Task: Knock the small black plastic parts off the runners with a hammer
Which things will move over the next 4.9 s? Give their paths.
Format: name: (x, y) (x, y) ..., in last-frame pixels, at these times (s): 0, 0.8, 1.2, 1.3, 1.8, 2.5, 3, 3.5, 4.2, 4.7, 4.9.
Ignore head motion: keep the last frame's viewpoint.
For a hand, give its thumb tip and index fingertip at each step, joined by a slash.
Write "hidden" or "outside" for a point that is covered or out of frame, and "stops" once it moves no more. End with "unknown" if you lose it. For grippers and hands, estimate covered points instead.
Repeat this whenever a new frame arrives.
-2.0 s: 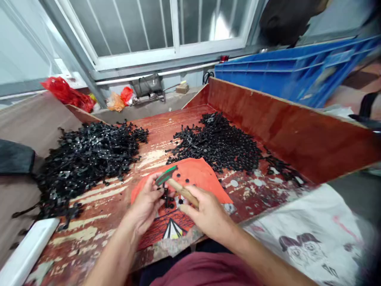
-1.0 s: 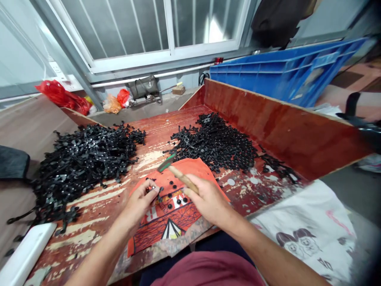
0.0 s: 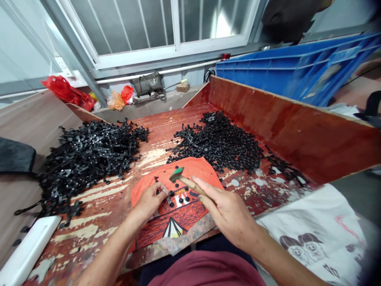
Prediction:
hammer with green head and wooden handle: (194, 186) (189, 199) (187, 205) (177, 215) (159, 200) (197, 196) (193, 187) (190, 186) (180, 184) (182, 180) (201, 171)
black plastic runner with small round parts: (163, 191) (164, 194) (142, 198) (126, 201) (96, 210) (154, 183) (152, 183) (153, 184) (152, 183) (151, 185) (147, 170)
left hand: (168, 191)/(165, 195) (170, 192)/(166, 195) (151, 197)/(145, 192) (134, 202)/(128, 194) (103, 207)/(95, 201) (160, 183)/(154, 179) (157, 183)/(152, 180) (159, 183)/(154, 180) (156, 181)/(154, 177) (155, 195)/(161, 184) (157, 180)/(155, 172)
right hand: (202, 195)/(192, 178) (196, 206)/(185, 189) (193, 211)/(189, 209) (188, 215)/(184, 217) (165, 192)/(163, 193) (202, 204)/(196, 205) (197, 192)/(189, 190) (195, 190)/(184, 180) (183, 190)/(173, 177) (187, 184)/(177, 171) (204, 177)/(194, 161)

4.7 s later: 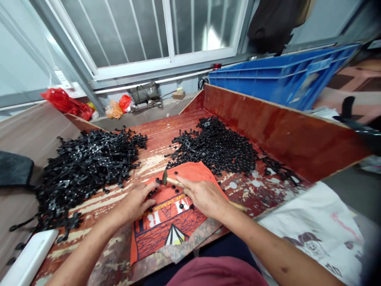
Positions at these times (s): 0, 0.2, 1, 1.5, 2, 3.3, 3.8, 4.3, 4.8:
hammer with green head and wooden handle: (183, 185) (201, 175) (204, 187) (203, 189) (203, 189) (191, 187) (199, 176) (213, 200) (210, 199)
black plastic runner with small round parts: (153, 191) (149, 176) (165, 179) (163, 181) (163, 181) (162, 182) (161, 181) hidden hidden
left hand: (157, 201)/(162, 189) (159, 186)/(156, 177) (175, 177)/(168, 173) (174, 179)/(164, 175) (174, 179)/(164, 175) (173, 180)/(164, 177) (173, 183)/(166, 176) unknown
right hand: (188, 189)/(178, 176) (205, 181)/(194, 166) (210, 192)/(198, 180) (208, 194)/(197, 182) (209, 194)/(198, 181) (195, 188)/(186, 174) (202, 183)/(192, 169) (221, 206)/(208, 190) (218, 208)/(206, 197)

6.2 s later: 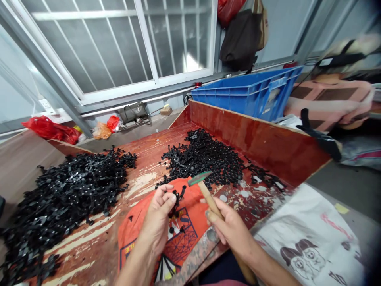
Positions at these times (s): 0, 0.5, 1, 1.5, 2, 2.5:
hammer with green head and wooden handle: (210, 201) (195, 206) (195, 199) (206, 201) (202, 206) (193, 195)
black plastic runner with small round parts: (176, 199) (179, 207) (175, 216) (140, 213) (159, 187) (157, 187)
left hand: (179, 196)/(172, 190) (180, 205)/(173, 194) (183, 221)/(183, 203) (151, 199)/(147, 205) (164, 187)/(155, 192) (161, 188)/(155, 193)
right hand: (204, 209)/(199, 202) (189, 224)/(189, 213) (194, 216)/(188, 207) (202, 211)/(198, 205) (205, 218)/(200, 215) (198, 203)/(189, 194)

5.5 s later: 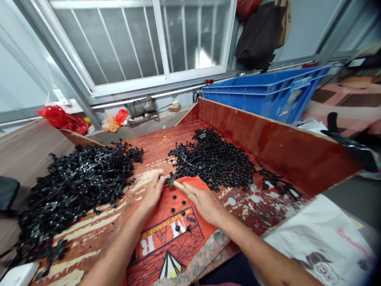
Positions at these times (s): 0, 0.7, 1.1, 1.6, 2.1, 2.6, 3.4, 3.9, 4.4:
hammer with green head and wooden handle: (186, 190) (197, 187) (197, 188) (197, 189) (190, 196) (196, 184) (186, 196) (195, 191) (205, 199)
black plastic runner with small round parts: hidden (167, 202) (172, 201) (173, 204) (172, 206) (173, 203) (174, 199) (157, 195) (168, 197)
right hand: (189, 191)/(181, 180) (199, 191)/(190, 180) (199, 191)/(191, 182) (199, 191)/(191, 182) (192, 197)/(182, 185) (200, 191)/(192, 176) (184, 208)/(183, 208) (194, 202)/(189, 197) (209, 210)/(205, 206)

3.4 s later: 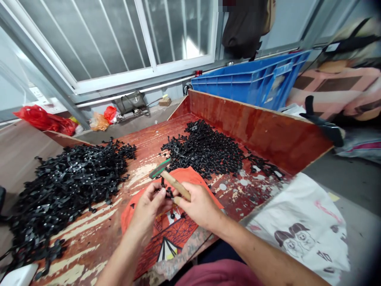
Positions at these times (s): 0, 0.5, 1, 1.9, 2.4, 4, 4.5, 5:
hammer with green head and wooden handle: (178, 187) (186, 181) (198, 188) (195, 190) (195, 190) (184, 184) (171, 190) (168, 193)
black plastic runner with small round parts: (167, 191) (150, 188) (162, 190) (163, 191) (163, 191) (161, 190) (165, 196) (170, 209)
left hand: (167, 190)/(165, 189) (160, 189)/(155, 193) (168, 186)/(161, 190) (167, 187)/(163, 190) (167, 187)/(164, 190) (164, 186)/(160, 188) (173, 195)/(158, 182) (167, 201)/(162, 199)
right hand: (177, 198)/(175, 198) (186, 191)/(182, 187) (202, 198)/(197, 194) (200, 196)/(192, 192) (200, 195)/(190, 187) (189, 187)/(178, 176) (176, 200)/(175, 200) (173, 202)/(174, 204)

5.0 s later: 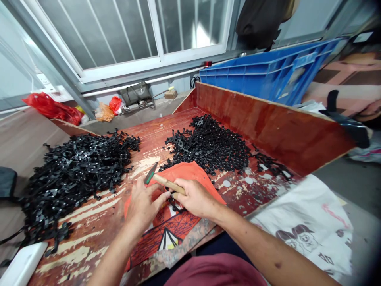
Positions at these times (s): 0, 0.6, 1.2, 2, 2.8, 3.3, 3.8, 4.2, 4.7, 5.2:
hammer with green head and wooden handle: (171, 185) (201, 186) (200, 190) (198, 192) (189, 195) (186, 194) (186, 189) (196, 185) (197, 188) (202, 200)
black plastic runner with small round parts: (173, 201) (159, 198) (163, 199) (164, 198) (164, 197) (163, 197) (165, 200) (168, 201) (154, 204) (155, 208)
left hand: (170, 194)/(165, 191) (163, 188)/(159, 197) (167, 190)/(162, 201) (168, 190)/(162, 201) (166, 189)/(165, 200) (164, 190)/(163, 202) (164, 211)/(170, 200) (169, 223)/(177, 214) (159, 201)/(161, 210) (156, 208)/(161, 206)
right hand: (175, 195)/(177, 196) (204, 196)/(197, 191) (205, 200)/(201, 199) (203, 199)/(197, 196) (193, 199)/(184, 186) (191, 199)/(182, 185) (189, 194)/(181, 181) (200, 190)/(190, 177) (203, 193)/(191, 180) (207, 205)/(193, 191)

